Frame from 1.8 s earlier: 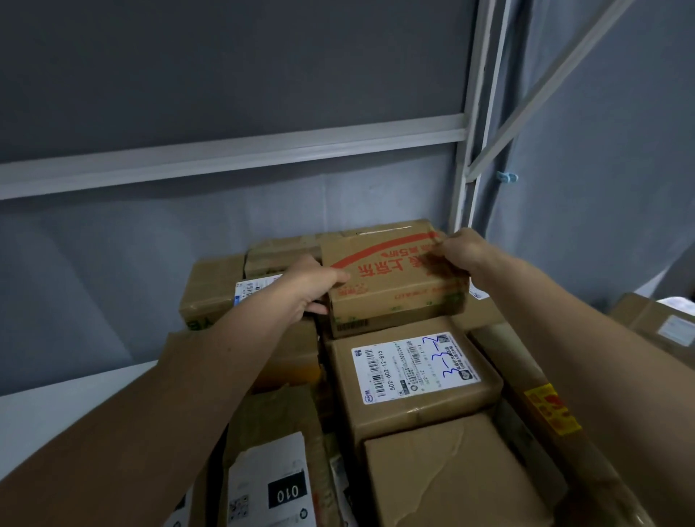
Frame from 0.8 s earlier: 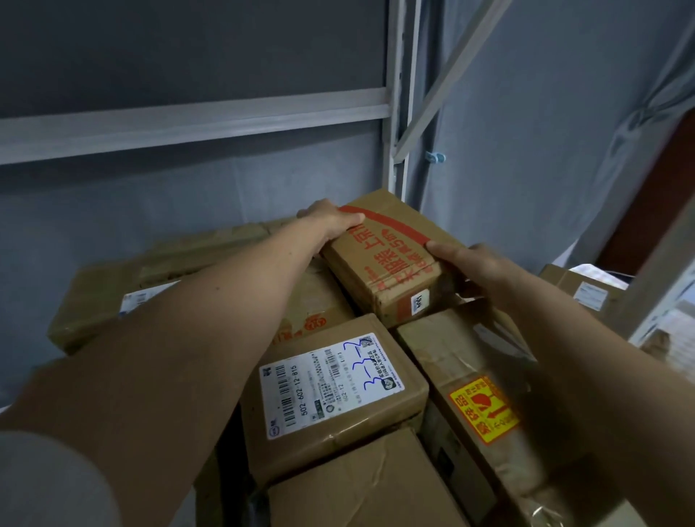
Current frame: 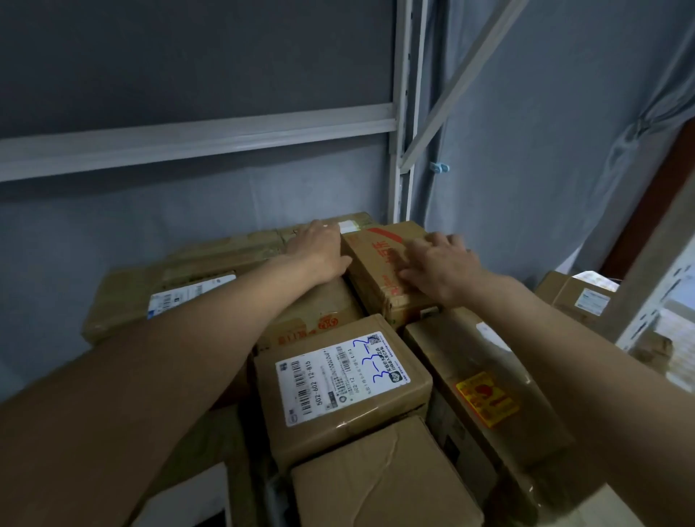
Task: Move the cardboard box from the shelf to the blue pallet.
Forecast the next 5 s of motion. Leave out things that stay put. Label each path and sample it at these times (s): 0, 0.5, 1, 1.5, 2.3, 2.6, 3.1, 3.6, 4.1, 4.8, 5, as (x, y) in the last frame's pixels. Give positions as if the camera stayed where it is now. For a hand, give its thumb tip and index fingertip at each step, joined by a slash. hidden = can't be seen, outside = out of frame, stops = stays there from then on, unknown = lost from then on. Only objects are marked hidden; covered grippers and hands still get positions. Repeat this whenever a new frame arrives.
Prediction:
cardboard box with red print: (393, 269) (414, 263) stops
green box with white label: hidden hidden hidden hidden hidden hidden hidden outside outside (60, 331) (184, 283)
left hand: (352, 255)/(335, 228) (239, 289)/(224, 252) (10, 388)/outside outside outside outside outside outside outside outside (77, 327)/(45, 303)
right hand: (399, 267)/(405, 239) (287, 286)/(284, 238) (92, 355)/(89, 285) outside outside outside outside outside outside (67, 334)/(66, 286) (176, 236)/(173, 254)

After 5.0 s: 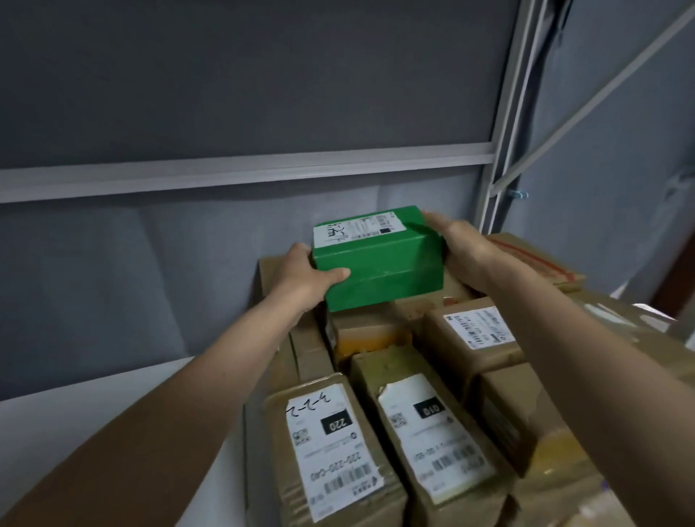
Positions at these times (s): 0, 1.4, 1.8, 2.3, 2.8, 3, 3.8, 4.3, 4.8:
green box with white label: (378, 258) (441, 277) stops
left hand: (347, 271)/(323, 256) (420, 270)/(399, 265) (356, 283)/(347, 264) (185, 336)/(168, 313) outside outside outside outside outside
right hand: (419, 218)/(406, 230) (476, 266)/(461, 250) (410, 272)/(392, 248) (244, 313)/(246, 282) outside outside outside outside (6, 424)/(32, 401)

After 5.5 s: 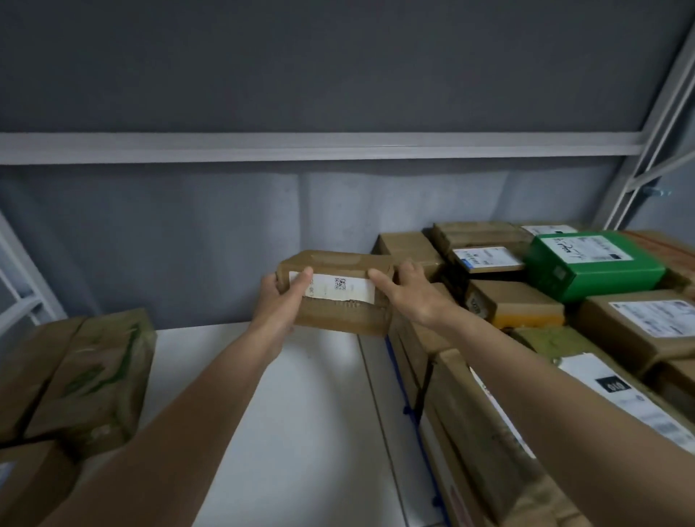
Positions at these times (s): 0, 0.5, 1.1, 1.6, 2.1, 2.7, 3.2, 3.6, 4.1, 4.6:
cardboard box with side label and scuffed top: (337, 291) (417, 270) (461, 293) (465, 295) (457, 287) stops
small cardboard box with white shipping label on top: (30, 484) (30, 484) (30, 484) (30, 484) (30, 484) (30, 484) (30, 484) (30, 484) outside (34, 515)
left hand: (308, 269)/(297, 276) (380, 227)/(370, 241) (433, 246)/(415, 258) (438, 250)/(411, 255) (364, 308)/(345, 278) (197, 392)/(158, 347) (31, 479)/outside outside outside outside
right hand: (369, 271)/(390, 264) (441, 286)/(471, 263) (490, 322)/(481, 274) (484, 319)/(481, 279) (387, 315)/(379, 266) (226, 386)/(213, 319) (110, 474)/(101, 394) outside/(58, 446) outside/(52, 469) outside/(69, 483)

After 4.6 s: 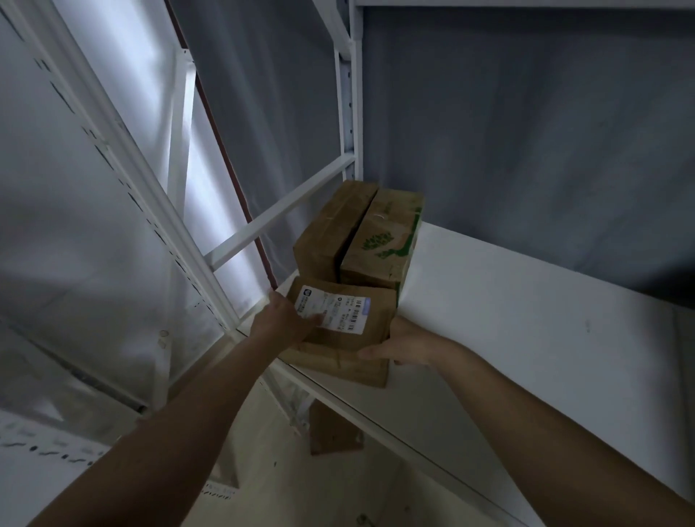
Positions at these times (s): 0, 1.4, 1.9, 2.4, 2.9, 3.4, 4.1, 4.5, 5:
small cardboard box with white shipping label on top: (339, 328) outside outside outside outside outside outside stops
left hand: (321, 313)/(282, 295) outside outside outside outside outside outside (669, 275)/(627, 234) (415, 275)/(396, 249)
right hand: (360, 356)/(362, 320) outside outside outside outside outside outside outside (448, 288)/(458, 242)

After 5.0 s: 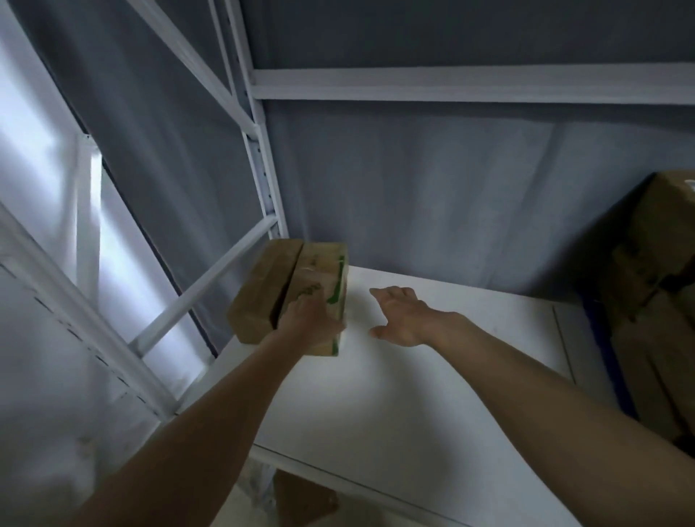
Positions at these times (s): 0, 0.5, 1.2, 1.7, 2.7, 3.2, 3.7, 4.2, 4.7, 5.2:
long cardboard box with green print: (318, 291) (318, 291) (335, 296) (349, 293) (475, 251) (622, 224) outside outside outside outside
left hand: (341, 321)/(322, 300) (330, 322)/(290, 297) (341, 284)/(320, 283) (347, 282)/(344, 286) (478, 249)/(477, 233) (667, 225)/(620, 214) outside outside outside outside
right hand: (370, 328)/(373, 285) (329, 308)/(340, 290) (341, 282)/(361, 280) (353, 275)/(363, 274) (512, 215)/(518, 215) (675, 184)/(675, 187) outside outside outside outside

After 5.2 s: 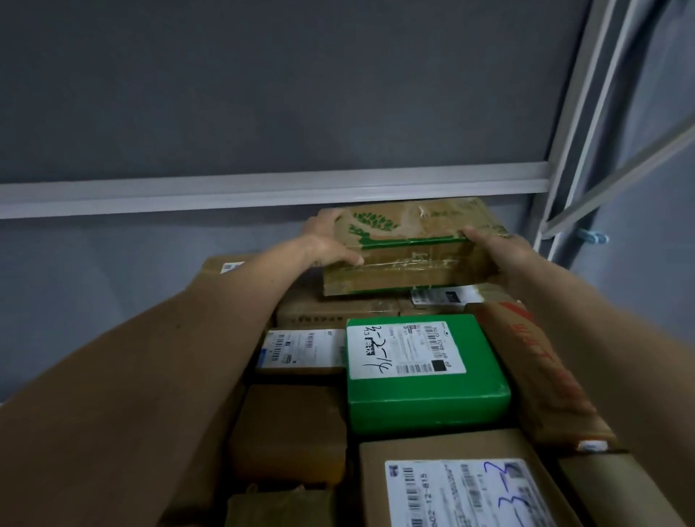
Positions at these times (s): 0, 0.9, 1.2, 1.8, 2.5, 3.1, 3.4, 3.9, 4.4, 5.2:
long cardboard box with green print: (413, 246) (456, 275) (454, 275) (449, 282) hidden hidden hidden hidden hidden hidden
left hand: (362, 261)/(350, 215) (405, 283)/(393, 247) (370, 269)/(369, 238) (220, 313)/(227, 280) outside outside outside outside outside outside
right hand: (463, 228)/(475, 242) (508, 260)/(521, 266) (473, 269)/(483, 244) (281, 325)/(282, 279) outside/(6, 350) outside outside outside outside outside

